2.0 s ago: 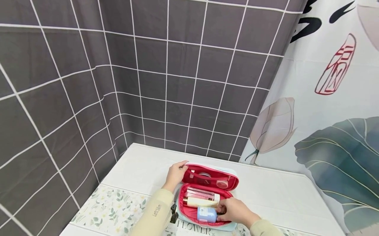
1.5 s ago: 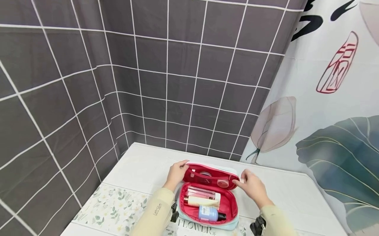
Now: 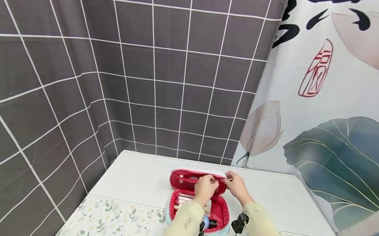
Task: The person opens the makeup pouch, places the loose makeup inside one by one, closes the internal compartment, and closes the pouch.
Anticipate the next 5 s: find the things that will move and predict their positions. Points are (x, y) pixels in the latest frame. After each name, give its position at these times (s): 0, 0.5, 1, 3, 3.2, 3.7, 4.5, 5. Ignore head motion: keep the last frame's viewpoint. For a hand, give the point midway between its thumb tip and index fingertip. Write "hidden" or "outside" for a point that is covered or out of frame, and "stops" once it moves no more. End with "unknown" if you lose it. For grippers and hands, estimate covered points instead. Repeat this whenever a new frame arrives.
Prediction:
left hand: (219, 184) (217, 187) (213, 188) (172, 184) (172, 181) (176, 183) (203, 202) (205, 206)
right hand: (226, 180) (227, 181) (228, 182) (227, 189) (229, 186) (232, 192) (231, 197) (227, 193)

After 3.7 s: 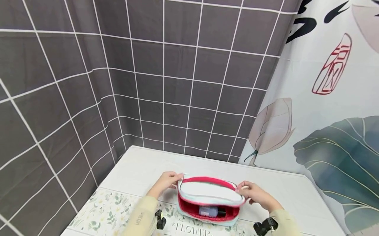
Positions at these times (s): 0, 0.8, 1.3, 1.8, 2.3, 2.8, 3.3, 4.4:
left hand: (184, 180) (211, 199) (212, 203) (216, 205) (216, 204) (214, 200) (213, 198) (210, 191)
right hand: (240, 190) (239, 195) (234, 191) (238, 189) (244, 198) (245, 216) (237, 226) (232, 194)

